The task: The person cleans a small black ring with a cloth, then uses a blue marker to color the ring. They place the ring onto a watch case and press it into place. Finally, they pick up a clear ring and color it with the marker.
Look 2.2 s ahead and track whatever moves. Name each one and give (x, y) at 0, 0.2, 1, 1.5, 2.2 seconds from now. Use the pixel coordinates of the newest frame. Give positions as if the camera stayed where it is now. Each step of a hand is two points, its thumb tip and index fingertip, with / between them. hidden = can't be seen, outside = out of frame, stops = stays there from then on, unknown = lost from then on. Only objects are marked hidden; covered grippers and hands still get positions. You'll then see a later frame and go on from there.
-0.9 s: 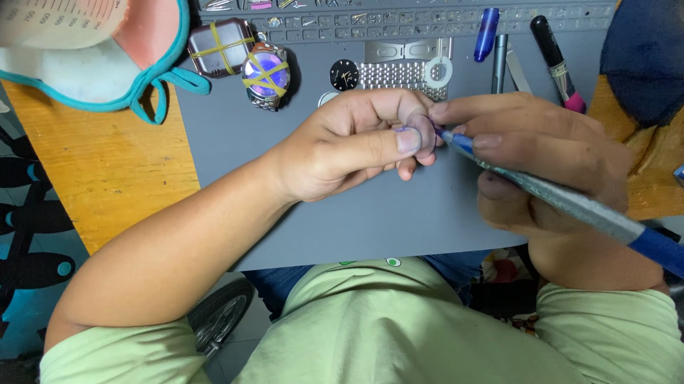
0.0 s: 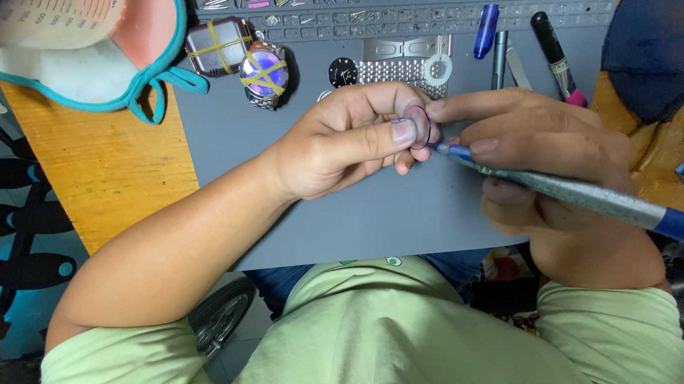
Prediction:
right hand: (479, 165)/(489, 151) (477, 180)/(487, 152) (470, 173)/(482, 154) (463, 163)/(484, 145) (468, 166)/(483, 148)

